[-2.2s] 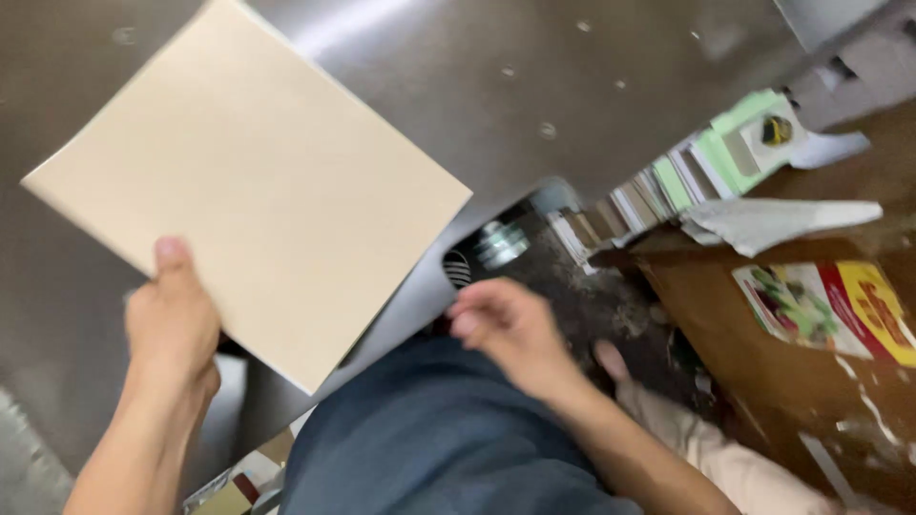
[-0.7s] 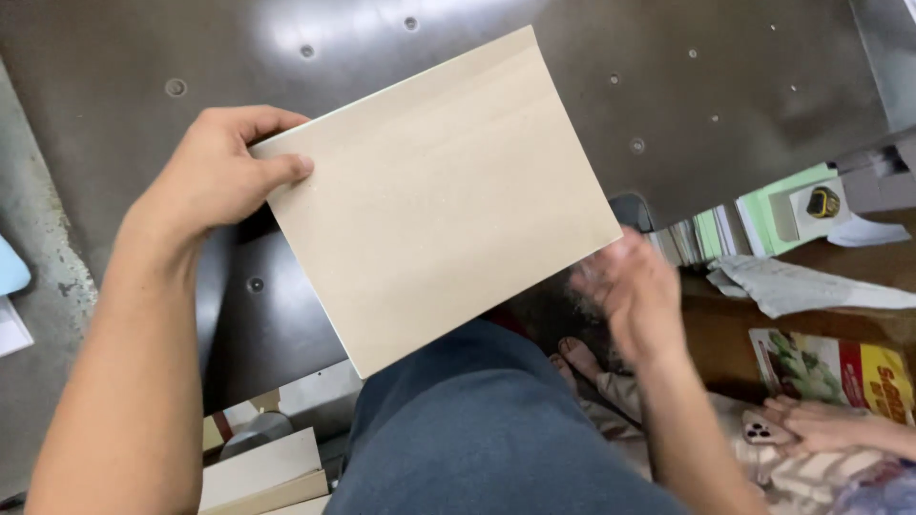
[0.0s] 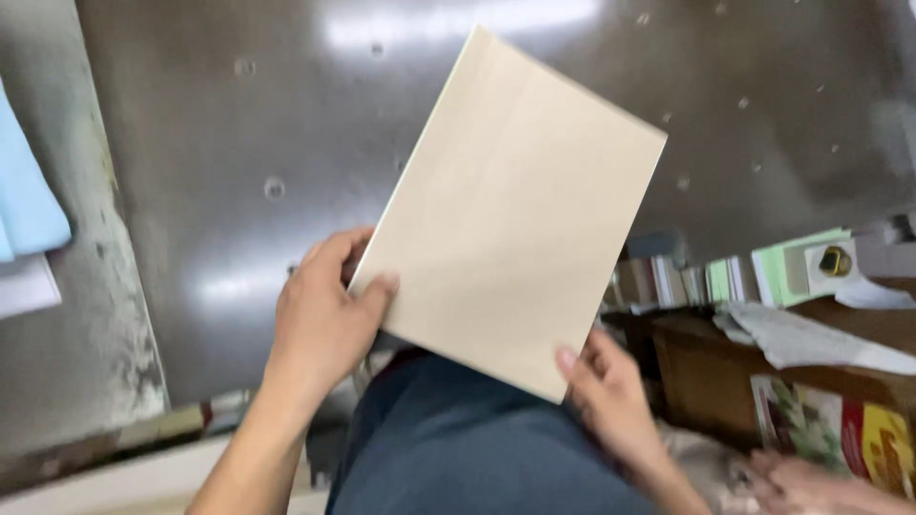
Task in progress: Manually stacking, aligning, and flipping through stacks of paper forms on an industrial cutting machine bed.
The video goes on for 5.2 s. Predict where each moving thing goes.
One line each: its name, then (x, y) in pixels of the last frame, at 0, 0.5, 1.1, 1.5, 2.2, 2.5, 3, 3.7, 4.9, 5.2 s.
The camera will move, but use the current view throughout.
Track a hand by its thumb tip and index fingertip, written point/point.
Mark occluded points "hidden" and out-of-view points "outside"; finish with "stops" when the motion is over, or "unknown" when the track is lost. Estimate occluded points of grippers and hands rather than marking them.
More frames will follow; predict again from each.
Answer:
thick green paper stack with tan cover: (508, 215) (496, 176) (494, 158) (492, 160) (375, 46) outside outside outside outside outside
left hand: (388, 273)/(371, 230) (397, 296)/(365, 260) (387, 296)/(366, 266) (378, 291)/(360, 257) (293, 196)/(269, 155) (186, 48)/outside outside outside outside outside
right hand: (566, 347)/(560, 325) (600, 289)/(596, 259) (576, 299)/(608, 247) (604, 292)/(609, 260) (528, 145)/(502, 142) outside outside outside outside outside

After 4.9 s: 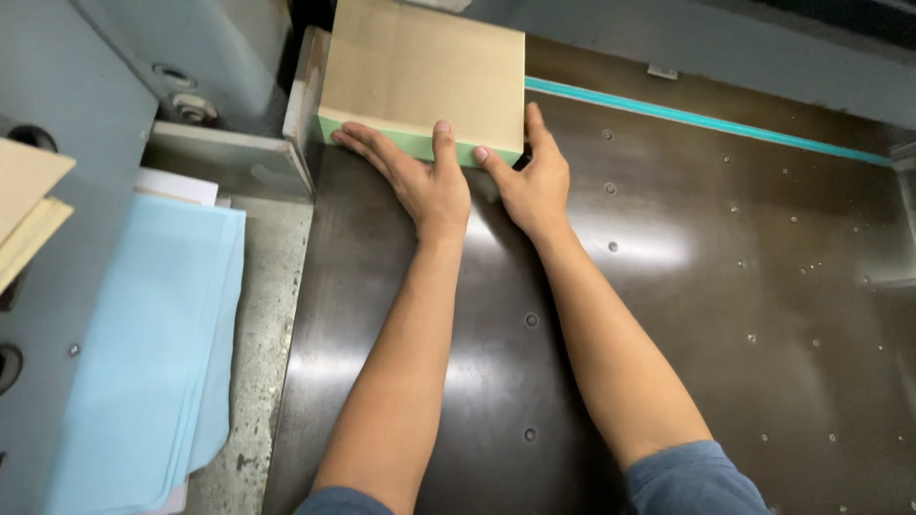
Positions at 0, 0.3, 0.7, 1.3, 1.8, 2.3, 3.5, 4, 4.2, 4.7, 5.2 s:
left hand: (446, 125)/(347, 124) (439, 124)/(340, 122) (432, 127)/(337, 122) (446, 137)/(369, 127) (451, 134)/(372, 124) (443, 139)/(370, 129) (443, 140)/(368, 132) (446, 135)/(363, 131) (446, 136)/(363, 133) (443, 131)/(363, 126) (456, 128)/(364, 122)
right hand: (480, 148)/(535, 103) (474, 155)/(536, 106) (479, 165)/(524, 117) (474, 164)/(506, 128) (476, 161)/(504, 129) (470, 157)/(507, 130) (470, 153)/(498, 133) (465, 159)/(495, 130) (477, 157)/(499, 132) (507, 80)/(500, 110) (502, 102)/(497, 113)

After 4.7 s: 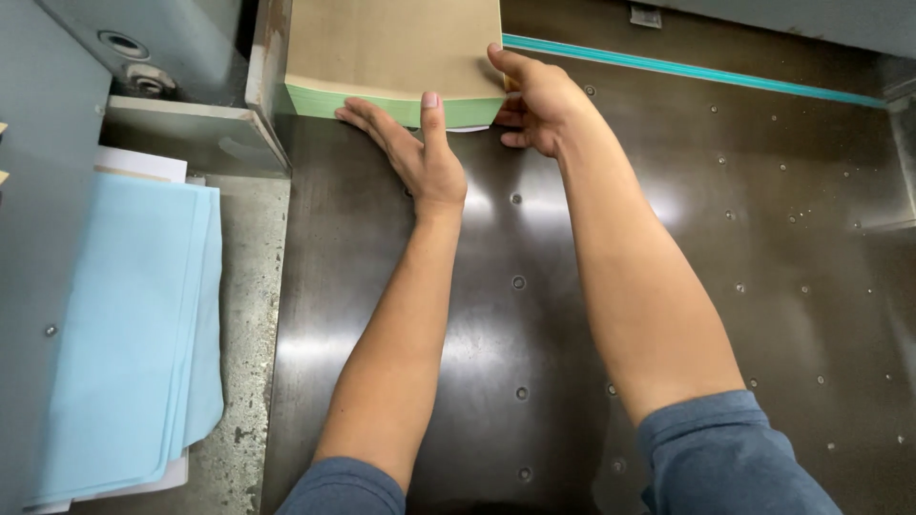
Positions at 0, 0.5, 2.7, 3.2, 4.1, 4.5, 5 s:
left hand: (428, 98)/(351, 99) (442, 95)/(351, 95) outside outside outside outside outside
right hand: (495, 44)/(493, 79) (492, 68)/(488, 81) outside outside outside outside outside

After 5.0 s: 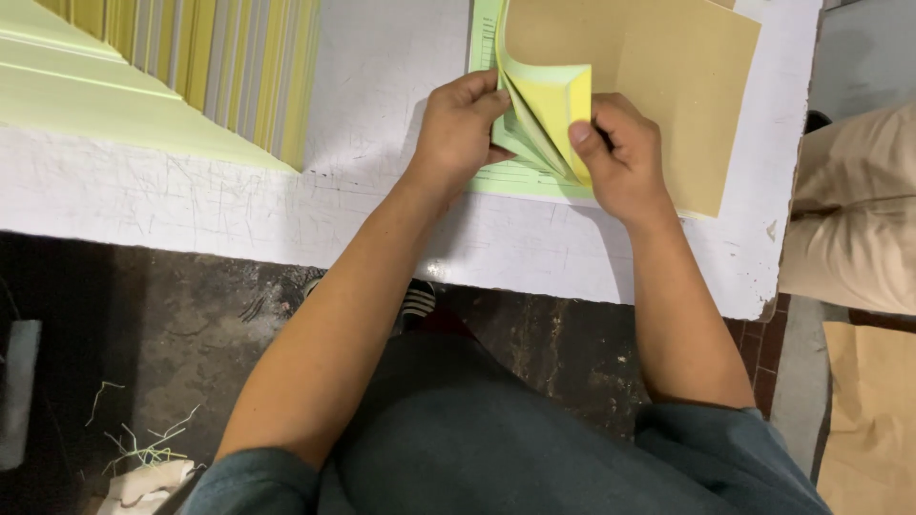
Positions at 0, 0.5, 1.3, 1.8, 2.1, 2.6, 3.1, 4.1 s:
yellow-edged stack of forms with tan cover: (623, 97) (636, 72) (612, 84) (615, 84) (601, 81) (602, 32) (659, 114) outside
left hand: (503, 89)/(516, 77) (457, 132)/(446, 111) (473, 185)/(469, 75) (512, 176)/(442, 73) (489, 168)/(436, 81) (464, 159)/(455, 91) (426, 273)/(470, 264) outside
right hand: (568, 127)/(567, 114) (575, 116)/(579, 104) (534, 161)/(547, 142) (539, 161)/(551, 140) (514, 164)/(529, 132) (584, 115)/(596, 77) unknown

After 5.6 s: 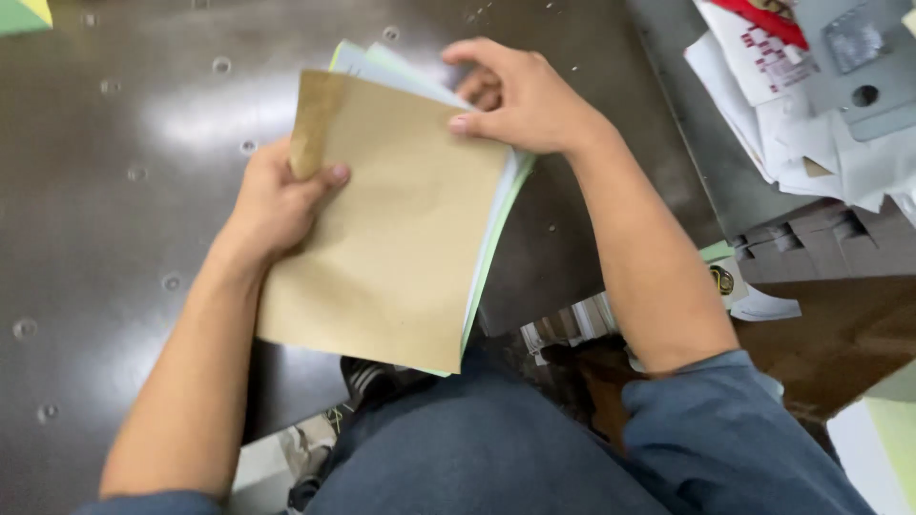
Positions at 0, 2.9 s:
yellow-edged stack of forms with tan cover: (389, 222) (415, 144)
left hand: (342, 168)/(346, 142) (302, 146)/(306, 128)
right hand: (459, 122)/(452, 65) (481, 201)/(481, 156)

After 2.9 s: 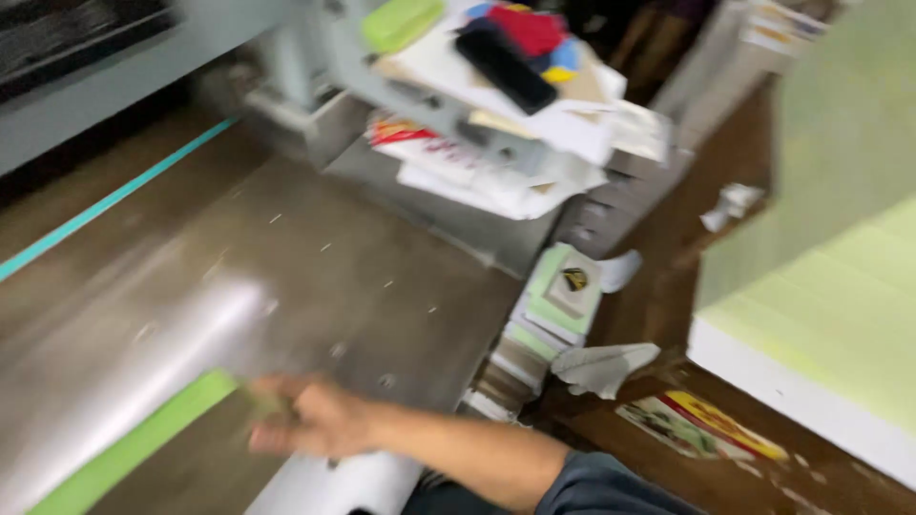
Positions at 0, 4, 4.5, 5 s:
yellow-edged stack of forms with tan cover: (157, 461) outside outside outside
left hand: (133, 497)/(127, 478) outside outside outside

